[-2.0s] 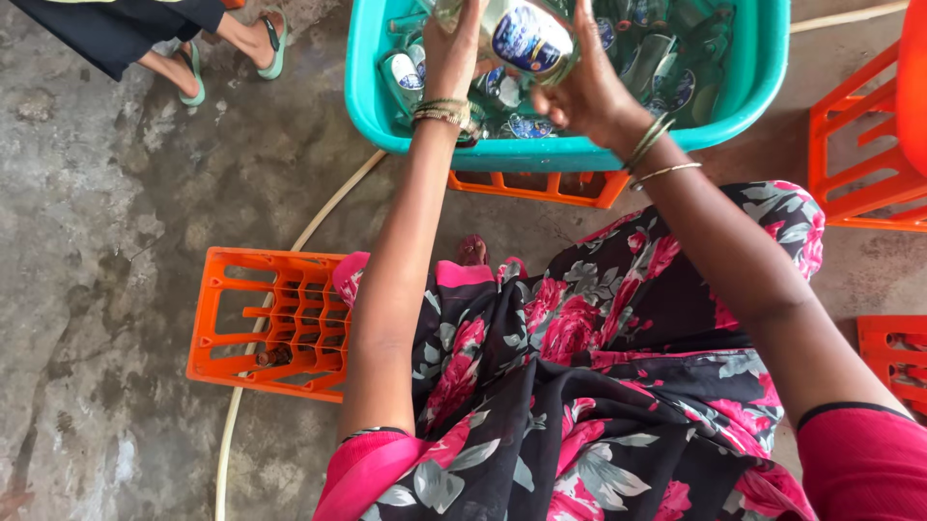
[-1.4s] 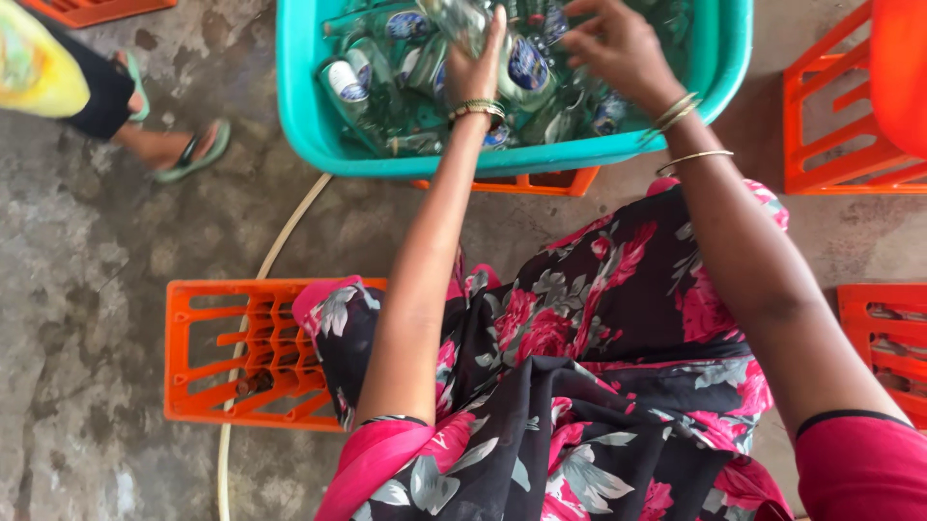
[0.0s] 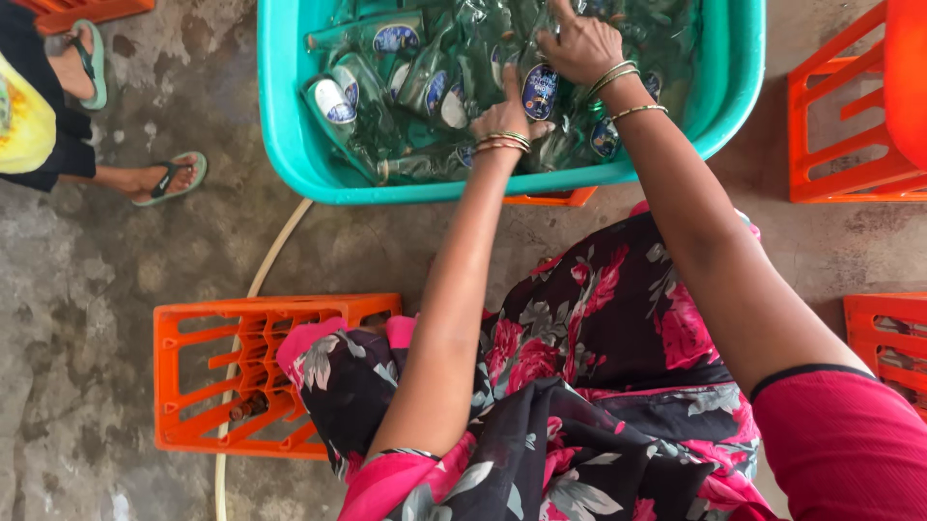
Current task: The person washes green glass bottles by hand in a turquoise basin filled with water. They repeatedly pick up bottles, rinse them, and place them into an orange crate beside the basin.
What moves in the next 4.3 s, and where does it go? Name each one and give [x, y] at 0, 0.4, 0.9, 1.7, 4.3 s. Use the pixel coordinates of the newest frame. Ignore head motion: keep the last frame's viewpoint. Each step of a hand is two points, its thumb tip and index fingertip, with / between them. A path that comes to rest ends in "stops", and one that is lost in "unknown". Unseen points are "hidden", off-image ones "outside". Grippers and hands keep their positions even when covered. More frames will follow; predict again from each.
green glass bottle with blue label: [540, 81] [525, 101] [523, 103] [506, 101] hidden
left hand: [561, 126]/[504, 46] [524, 148]/[493, 72] [487, 111]/[475, 93] [482, 126]/[439, 98] [376, 127]/[370, 126]
right hand: [518, 25]/outside [506, 38]/outside [511, 71]/[526, 34] [509, 58]/[547, 44] unknown

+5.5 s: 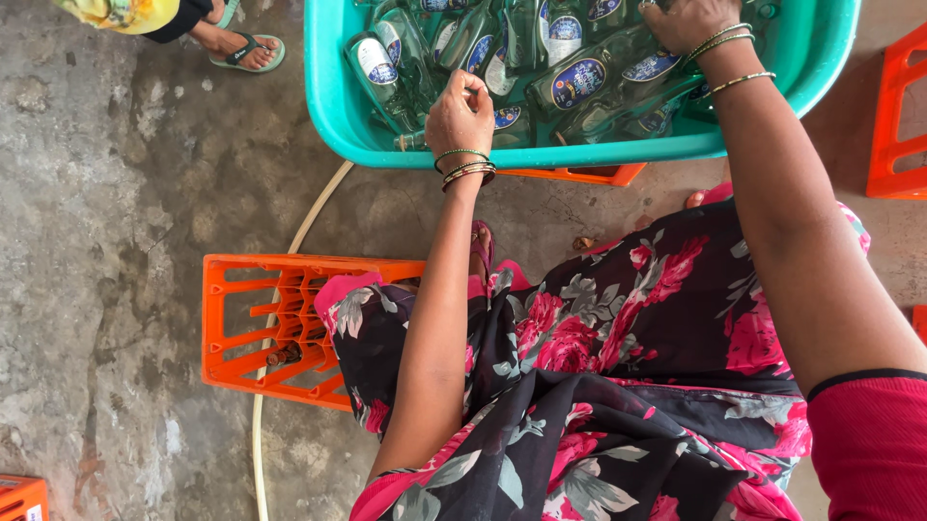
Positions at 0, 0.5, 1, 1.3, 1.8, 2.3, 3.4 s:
green glass bottle with blue label: hidden hidden [513, 17] [479, 0] [498, 34] [492, 16] [472, 11]
left hand: [480, 92]/[477, 89] [478, 94]/[474, 94] [449, 39]/[470, 11] [412, 4]/[435, 0] [428, 7]/[442, 19] [431, 3]/[447, 26] [442, 6]/outside

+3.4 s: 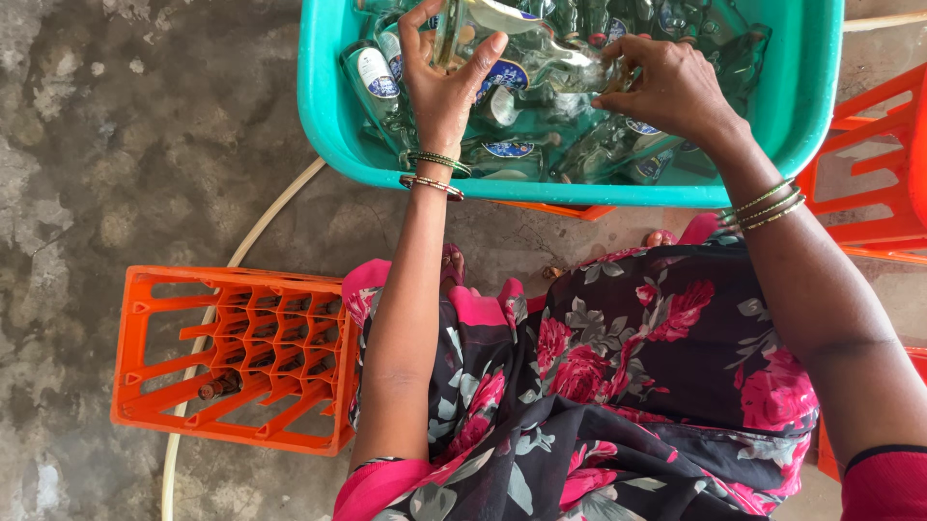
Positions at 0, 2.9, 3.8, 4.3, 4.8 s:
green glass bottle with blue label: [519, 52] [527, 65] [516, 63] [508, 94] [553, 70]
left hand: [498, 44]/[446, 7] [475, 42]/[500, 14] [545, 73]/[521, 50] [485, 41]/[513, 45] [495, 40]/[552, 48]

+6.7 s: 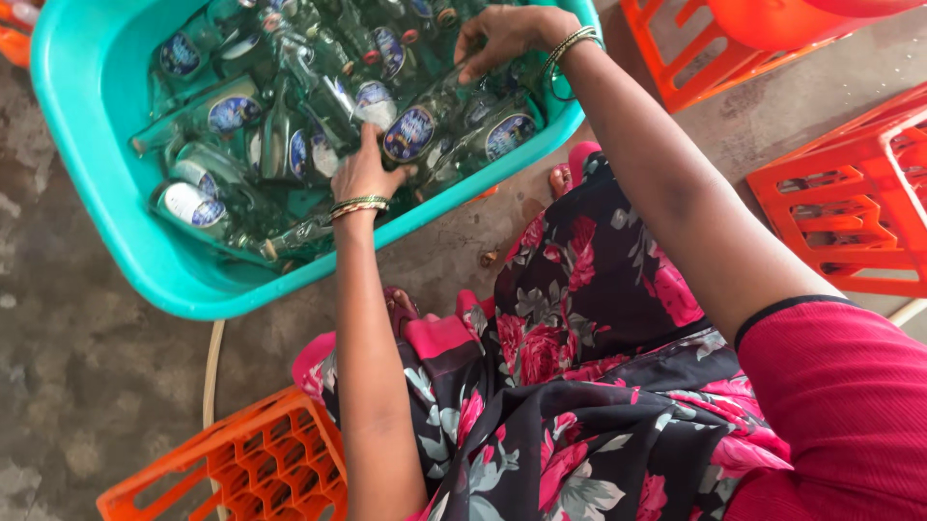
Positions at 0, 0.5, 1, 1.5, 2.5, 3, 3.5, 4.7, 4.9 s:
green glass bottle with blue label: [424, 122] [422, 117] [430, 118] [430, 117] [429, 116] [400, 86] [317, 120] [342, 94] [343, 96]
left hand: [417, 166]/[378, 130] [430, 166]/[384, 134] [437, 169]/[391, 130] [441, 168]/[394, 133] [442, 179]/[393, 133] [428, 147]/[373, 90] [250, 158]/[275, 133] [325, 146]/[277, 118] [343, 146]/[281, 121]
right hand: [434, 97]/[432, 64] [426, 76]/[441, 34] [427, 82]/[464, 67] [429, 82]/[465, 57] [428, 69]/[452, 55] unknown

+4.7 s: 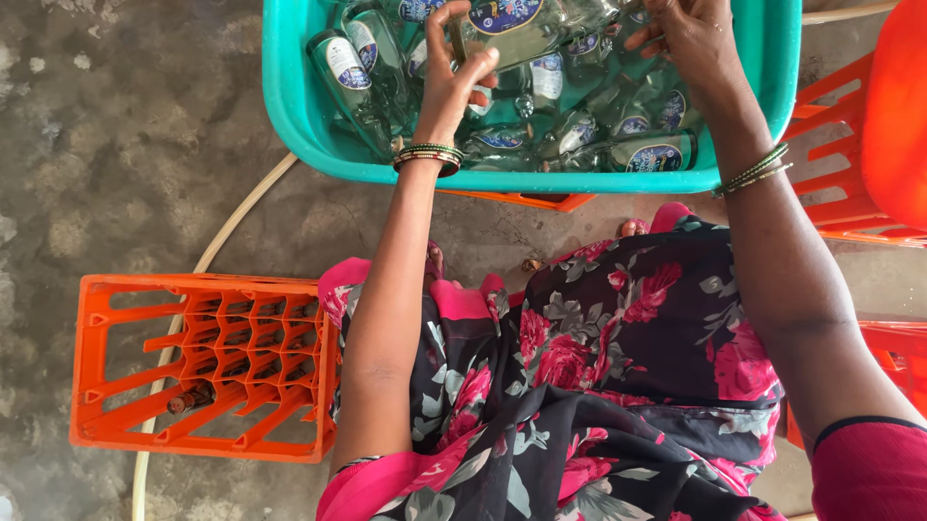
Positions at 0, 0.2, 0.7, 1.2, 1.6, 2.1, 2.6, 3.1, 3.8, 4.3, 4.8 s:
green glass bottle with blue label: [529, 22] [529, 24] [539, 70] [566, 98] [568, 106] [573, 105] [574, 107] [574, 110] [575, 107] [582, 109] [583, 111]
left hand: [490, 56]/[463, 10] [506, 65]/[467, 13] [527, 92]/[490, 79] [540, 141]/[517, 91] [536, 138]/[523, 97] [540, 141]/[525, 99] [546, 144]/[530, 97] [538, 151]/[528, 100] [537, 151]/[526, 100] [545, 155]/[535, 104] [543, 156]/[533, 104]
right hand: outside outside [635, 9]/[630, 26] [618, 67]/[616, 44] [619, 103]/[626, 58] [620, 100]/[628, 60] [630, 100]/[634, 61] [636, 112]/[638, 69] [635, 104]/[639, 60] [639, 106]/[645, 63] [641, 109]/[644, 66]

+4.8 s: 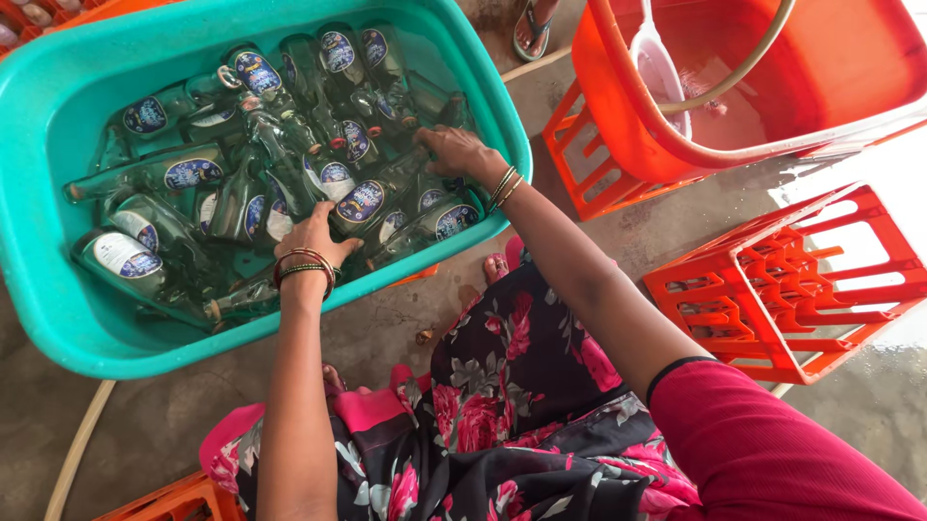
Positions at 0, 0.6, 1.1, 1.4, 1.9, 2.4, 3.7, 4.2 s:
green glass bottle with blue label: [377, 191] [377, 193] [378, 193] [378, 192] [381, 199] [384, 201] [333, 166] [328, 176]
left hand: [360, 243]/[329, 203] [362, 247]/[332, 206] [363, 247]/[332, 207] [362, 246]/[331, 207] [365, 247]/[335, 210] [368, 249]/[338, 208] [279, 177]/[269, 155] [252, 184]/[263, 176]
right hand: [424, 171]/[409, 137] [427, 173]/[412, 139] [426, 173]/[413, 140] [428, 173]/[413, 138] [429, 175]/[418, 151] [429, 176]/[415, 148] [429, 95]/[420, 110] [403, 129]/[411, 133]

